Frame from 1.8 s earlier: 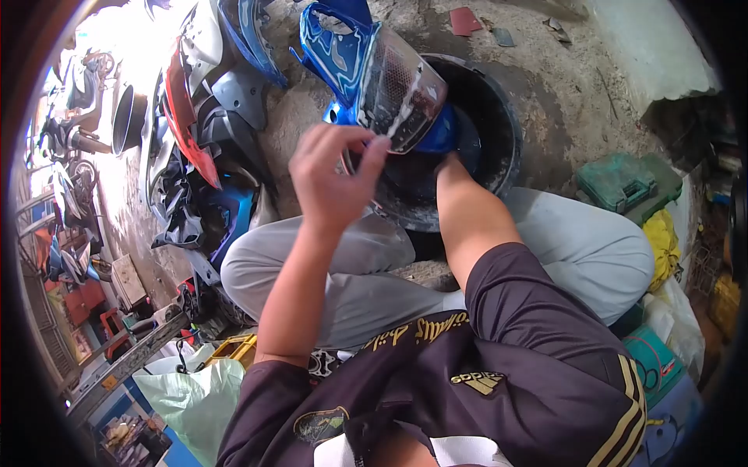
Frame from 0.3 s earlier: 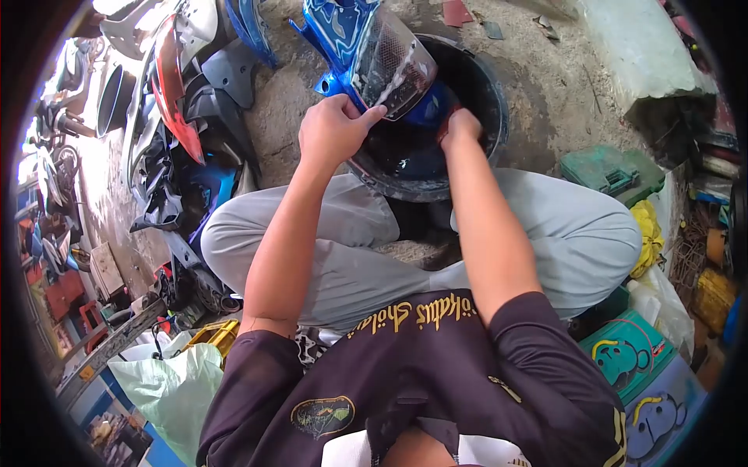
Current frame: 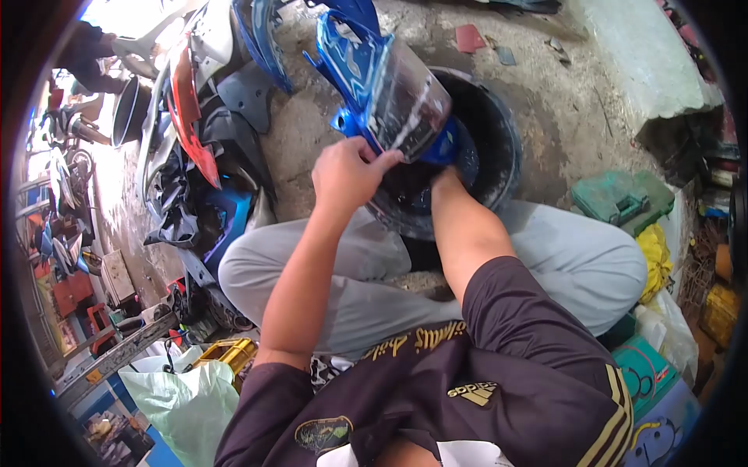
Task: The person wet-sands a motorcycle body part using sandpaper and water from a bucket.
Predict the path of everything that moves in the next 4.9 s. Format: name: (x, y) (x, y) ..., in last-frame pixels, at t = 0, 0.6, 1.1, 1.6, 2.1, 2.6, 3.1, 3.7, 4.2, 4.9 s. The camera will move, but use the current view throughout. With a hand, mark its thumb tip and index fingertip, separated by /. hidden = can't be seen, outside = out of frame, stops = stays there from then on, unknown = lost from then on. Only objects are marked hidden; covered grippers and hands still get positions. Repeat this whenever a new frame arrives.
reddish-brown sandpaper piece: (461, 147) (460, 126) (463, 140) (465, 151) (457, 165) (450, 161) (442, 156) (450, 147) (456, 140) (475, 101)
left hand: (399, 158)/(366, 171) (401, 157)/(364, 167) (400, 159)/(365, 169) (400, 157)/(365, 166) (401, 157)/(364, 166) (401, 162)/(367, 169) (400, 157)/(368, 165) (401, 157)/(365, 168) (398, 158)/(359, 166) (367, 136)/(322, 107)
right hand: (447, 151)/(441, 152) (478, 118)/(468, 111) (464, 146)/(460, 144) (482, 149)/(474, 138) (469, 151)/(461, 147) (459, 138)/(453, 133) (459, 144)/(445, 138) (453, 147)/(453, 138) (454, 136)/(454, 138) (471, 98)/(472, 93)

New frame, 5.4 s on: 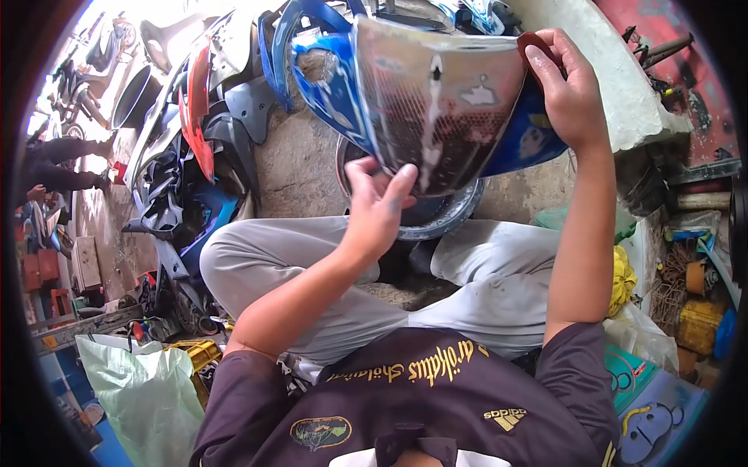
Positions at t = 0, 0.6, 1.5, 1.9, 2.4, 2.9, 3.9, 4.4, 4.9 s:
blue motorcycle cowl with tinted visor: (432, 107) (443, 157) (436, 139) (425, 146) (439, 148) (453, 157) (452, 159) (445, 199) (431, 203)
reddish-brown sandpaper piece: (536, 49) (482, 101) (485, 92) (481, 125) (501, 128) (525, 136) (544, 119) (554, 117) (502, 171)
left hand: (407, 164)/(383, 158) (420, 179)/(395, 140) (393, 153)/(387, 169) (402, 148)/(385, 138) (435, 112)/(406, 104) (434, 130)/(423, 106) (450, 182)/(478, 108) (424, 234)/(479, 198) (451, 254)/(428, 213)
right hand: (527, 48)/(521, 42) (474, 102)/(472, 95) (477, 91)/(476, 84) (476, 126)/(476, 126) (487, 123)/(491, 120) (516, 138)/(514, 124) (533, 118)/(530, 108) (545, 120)/(543, 115) (490, 175)/(486, 166)

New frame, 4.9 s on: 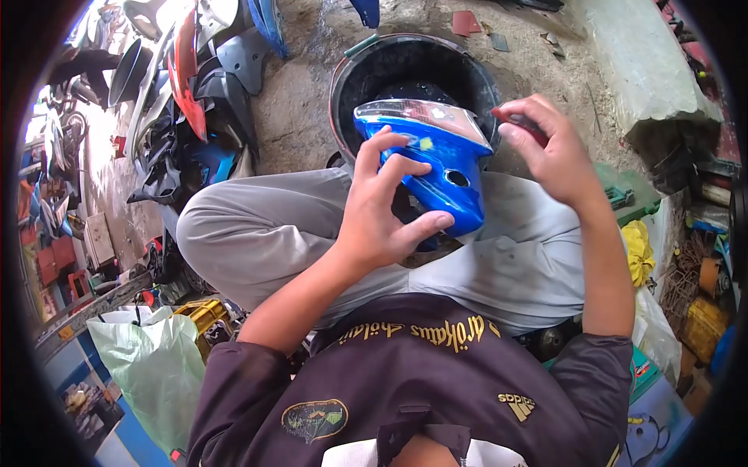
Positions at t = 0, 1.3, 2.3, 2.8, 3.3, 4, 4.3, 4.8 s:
blue motorcycle cowl with tinted visor: (427, 158) (396, 108) (387, 115) (386, 111) (387, 106) stops
reddish-brown sandpaper piece: (519, 123) (473, 142) (402, 106) (390, 103) (400, 94) (391, 97) (394, 97) (381, 108)
left hand: (449, 221)/(421, 169) (384, 135)/(389, 75) (369, 115)/(370, 88) (364, 126)/(368, 103) (357, 113)/(364, 94) (354, 112)/(362, 92) (360, 115)/(371, 94) (360, 115)/(369, 94)
right hand: (503, 126)/(499, 115) (456, 151)/(459, 132) (410, 115)/(399, 103) (399, 123)/(389, 106) (402, 115)/(395, 99) (399, 114)/(389, 98) (404, 113)/(395, 95) (389, 121)/(381, 103)

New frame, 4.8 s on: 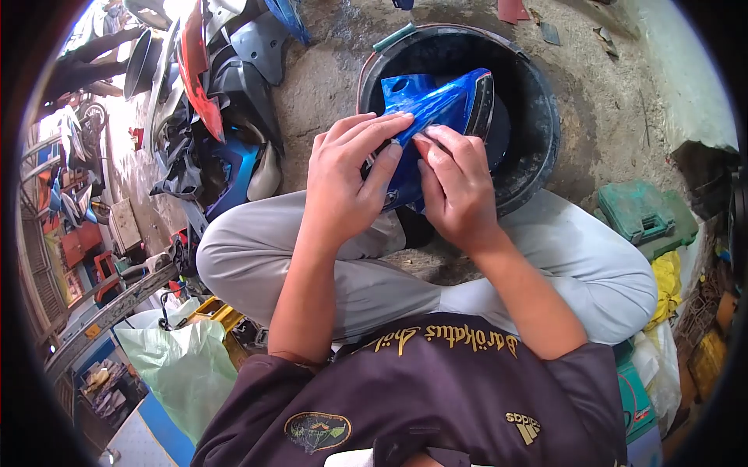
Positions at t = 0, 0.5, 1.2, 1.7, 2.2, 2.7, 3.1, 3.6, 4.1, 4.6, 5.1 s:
blue motorcycle cowl with tinted visor: (430, 131) (429, 135) (423, 143) (426, 141) (437, 145) (433, 150) (435, 149) (440, 146) (431, 136) (435, 146) (427, 142)
reddish-brown sandpaper piece: (422, 140) (438, 124) (424, 133) (422, 134) (455, 120) (472, 114) (444, 133) (479, 109) (428, 137) (466, 114) (442, 139)
right hand: (431, 156)/(423, 133) (450, 138)/(436, 124) (439, 157)/(423, 137) (437, 157)/(415, 137) (460, 141)/(450, 122) (475, 131)/(467, 111) (451, 153)/(440, 139) (486, 122)/(476, 104) (443, 157)/(426, 144) (470, 134)/(461, 115) (449, 164)/(442, 144)

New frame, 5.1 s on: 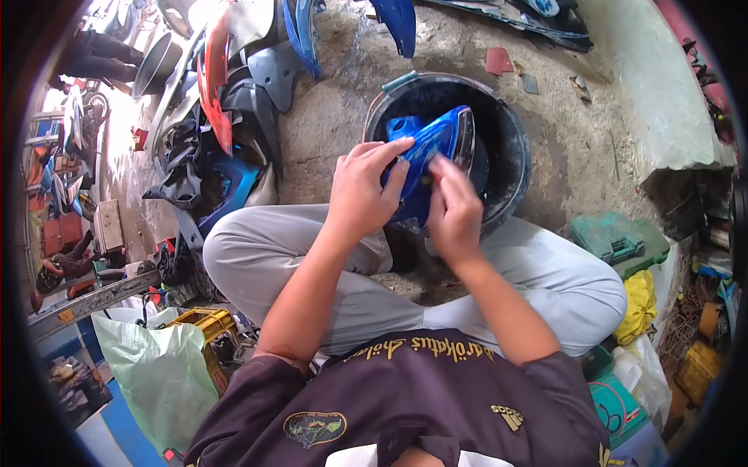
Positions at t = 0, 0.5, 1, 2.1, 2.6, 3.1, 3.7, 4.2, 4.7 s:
reddish-brown sandpaper piece: (435, 163) (441, 155) (419, 169) (428, 167) (445, 158) (438, 165) (423, 173) (440, 159) (405, 203)
left hand: (404, 166)/(411, 142) (403, 164)/(409, 142) (400, 160)/(408, 140) (393, 157)/(401, 140) (392, 157)/(401, 140) (393, 156)/(401, 139) (390, 158)/(403, 141) (391, 154)/(403, 139) (388, 152)/(401, 137)
right hand: (439, 183)/(434, 168) (445, 174)/(438, 156) (432, 180)/(423, 171) (434, 181)/(427, 163) (442, 181)/(440, 167) (441, 175)/(439, 161) (431, 183)/(432, 175) (436, 173)/(439, 163) (418, 202)/(409, 200)

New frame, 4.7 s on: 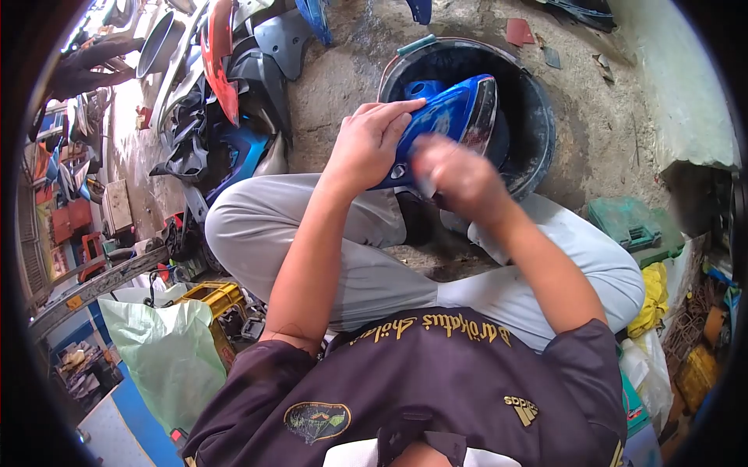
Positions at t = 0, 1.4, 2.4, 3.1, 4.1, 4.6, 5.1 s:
reddish-brown sandpaper piece: (422, 172) (429, 140) (473, 112) (442, 138) (441, 133) (462, 122) (441, 133)
left hand: (405, 116)/(418, 101) (412, 119)/(422, 106) (414, 126)/(423, 109) (414, 143)/(411, 108) (412, 183)/(411, 111) (410, 175)/(413, 106) (410, 187)/(413, 106)
right hand: (436, 171)/(427, 169) (431, 148)/(435, 143) (468, 124)/(468, 110) (458, 139)/(449, 129) (446, 147)/(442, 136) (462, 133)/(458, 123) (445, 144)/(439, 137)

